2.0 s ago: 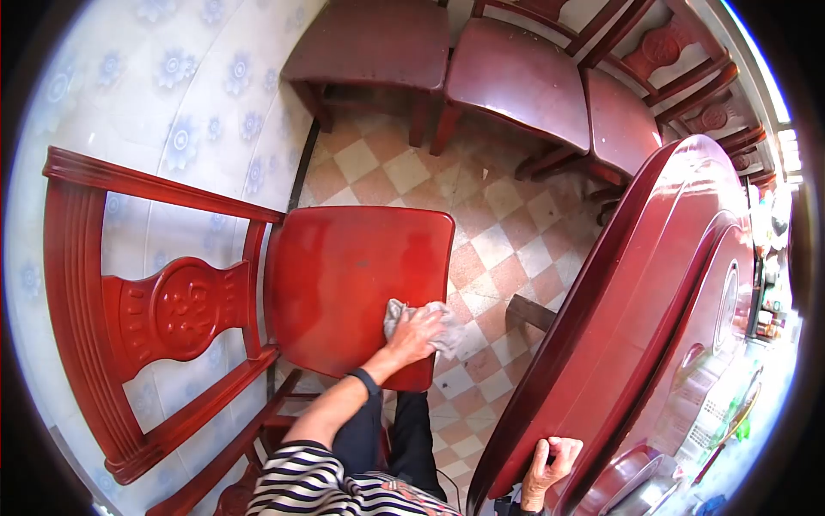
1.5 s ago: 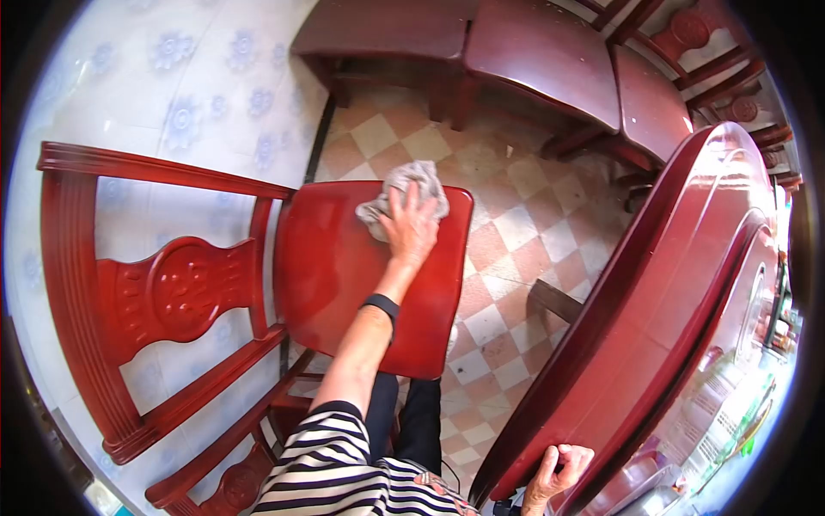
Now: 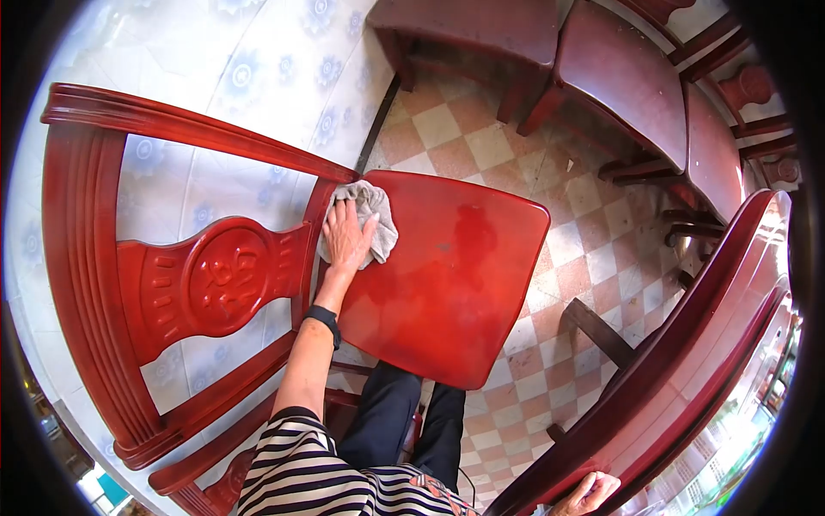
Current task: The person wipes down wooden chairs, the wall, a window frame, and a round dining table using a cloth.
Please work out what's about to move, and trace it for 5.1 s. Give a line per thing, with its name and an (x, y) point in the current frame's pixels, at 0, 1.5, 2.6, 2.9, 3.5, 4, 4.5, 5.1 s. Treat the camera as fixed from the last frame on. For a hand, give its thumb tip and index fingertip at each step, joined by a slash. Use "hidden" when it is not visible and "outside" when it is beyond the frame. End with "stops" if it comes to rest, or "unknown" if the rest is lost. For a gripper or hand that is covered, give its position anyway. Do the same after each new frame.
grey cleaning cloth: (361, 222) (340, 291) (430, 222) (509, 250) (451, 397) (428, 349) (562, 401) (642, 453)
left hand: (375, 216)/(352, 198) (346, 284)/(319, 294) (427, 203)/(401, 189) (528, 262)/(521, 224) (466, 415)/(474, 408) (433, 347)/(409, 330) (571, 395)/(565, 360) (621, 466)/(662, 451)
right hand: (596, 471)/(594, 473) (595, 472)/(592, 477) (594, 471)/(593, 476) (595, 471)/(593, 475) (595, 472)/(593, 476) (596, 470)/(594, 474) (612, 486)/(615, 481) (593, 497)/(594, 503)

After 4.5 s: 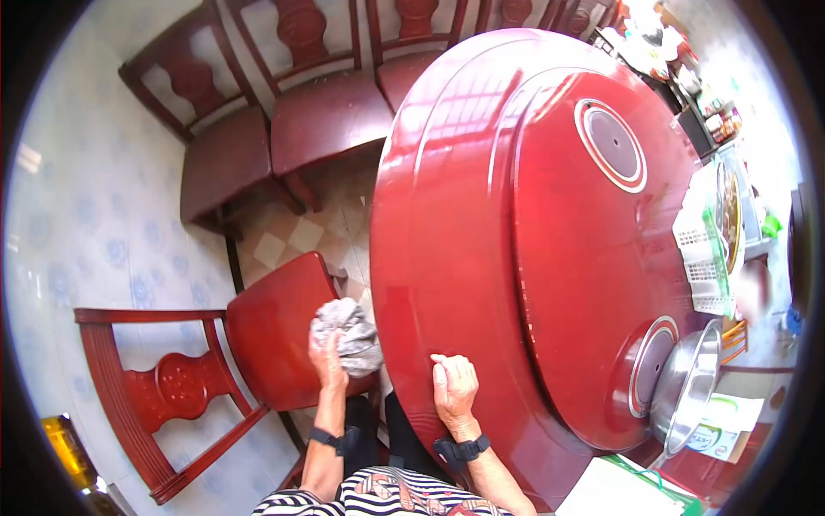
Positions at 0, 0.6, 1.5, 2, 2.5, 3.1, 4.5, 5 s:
grey cleaning cloth: (347, 337) (418, 320) (452, 61) (479, 131) (536, 108) (519, 53) (469, 94) (463, 94)
stainless steel basin: (688, 387) (688, 387) (688, 387) (688, 387) (688, 387) (688, 387) (688, 380) (685, 252)
left hand: (337, 328)/(323, 313) (434, 343)/(437, 305) (463, 71)/(463, 57) (480, 155)/(505, 147) (529, 115)/(542, 106) (531, 50)/(529, 39) (481, 115)/(485, 91) (475, 115)/(483, 92)
right hand: (437, 362)/(435, 357) (457, 383)/(465, 387) (460, 362)/(462, 360) (459, 356)/(468, 365) (464, 356)/(475, 365) (540, 277)/(519, 298) (647, 407)/(645, 412) (612, 332)/(631, 333)

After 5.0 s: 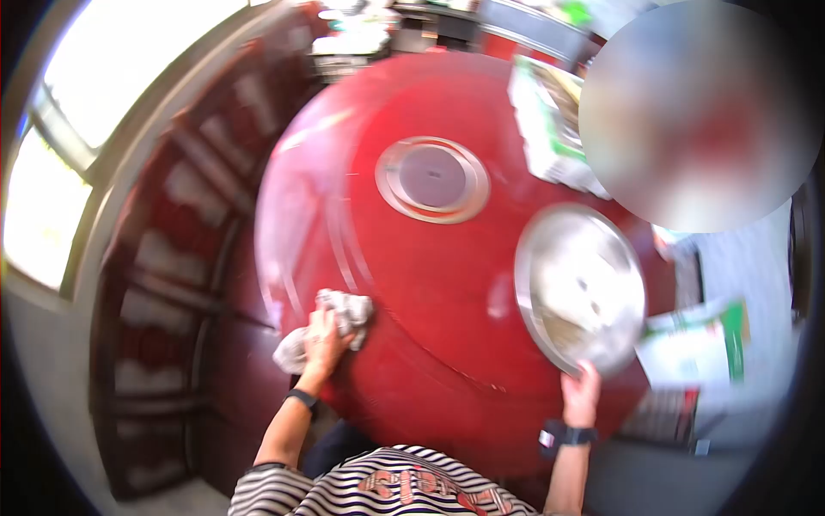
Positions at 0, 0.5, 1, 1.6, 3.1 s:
grey cleaning cloth: (327, 329) (321, 346) (300, 371) (272, 449) hidden
stainless steel basin: (580, 290) (477, 322) (355, 317) stops
left hand: (351, 330)/(335, 311) (333, 340)/(319, 331) (285, 355)/(295, 348) (249, 446)/(252, 441) unknown
right hand: (569, 370)/(581, 357) (480, 392)/(486, 383) (337, 413)/(343, 396) (338, 398)/(338, 389) unknown

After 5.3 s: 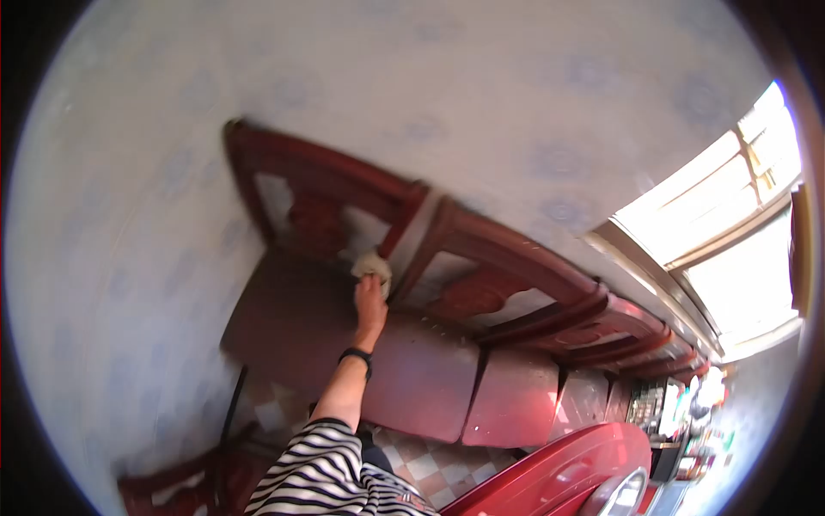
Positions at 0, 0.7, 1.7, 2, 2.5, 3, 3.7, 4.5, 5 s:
grey cleaning cloth: (373, 272) (378, 213) (228, 509) hidden (163, 131) (253, 211) (247, 171) (261, 162) (363, 212)
left hand: (373, 293)/(371, 280) (412, 228)/(382, 198) (225, 505)/(217, 485) unknown
right hand: (489, 515)/(494, 506) (481, 233)/(483, 211) (456, 224)/(458, 199) (458, 225)/(460, 198) (459, 230)/(464, 203) (477, 238)/(486, 211) (459, 232)/(468, 207) (460, 234)/(468, 205) (452, 227)/(460, 201)

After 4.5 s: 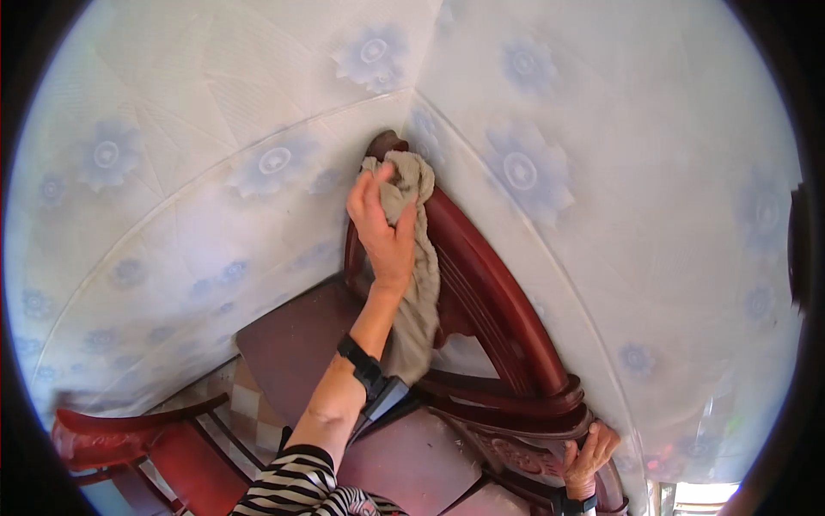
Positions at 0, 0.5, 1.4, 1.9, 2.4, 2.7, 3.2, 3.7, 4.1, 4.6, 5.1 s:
grey cleaning cloth: (407, 239) (501, 386) (392, 325) (382, 291) (365, 295) (362, 300) (357, 305) (360, 306) (362, 301) (394, 285) (374, 308)
left hand: (413, 214)/(396, 185) (531, 401)/(521, 380) (385, 305)/(378, 298) (400, 256)/(402, 259) (365, 285)/(360, 269) (370, 296)/(378, 273) (355, 306)/(351, 289) (364, 314)/(368, 304) (367, 298)/(372, 288) (409, 286)/(399, 264) (385, 293)/(377, 290)

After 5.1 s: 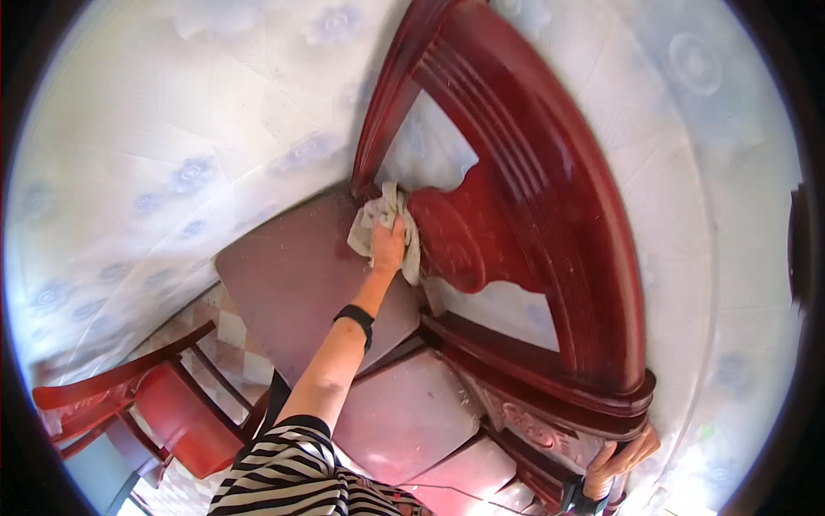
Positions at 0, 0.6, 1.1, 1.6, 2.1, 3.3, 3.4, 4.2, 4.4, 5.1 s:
grey cleaning cloth: (387, 231) (445, 317) (428, 295) (440, 275) (402, 267) (426, 291) (418, 288) (481, 335) (440, 311) (425, 307)
left hand: (403, 213)/(392, 207) (483, 319)/(473, 303) (462, 312)/(453, 299) (490, 298)/(472, 275) (411, 244)/(414, 249) (416, 271)/(427, 264) (405, 272)/(413, 265) (496, 363)/(504, 343) (457, 321)/(461, 307) (417, 326)/(426, 310)

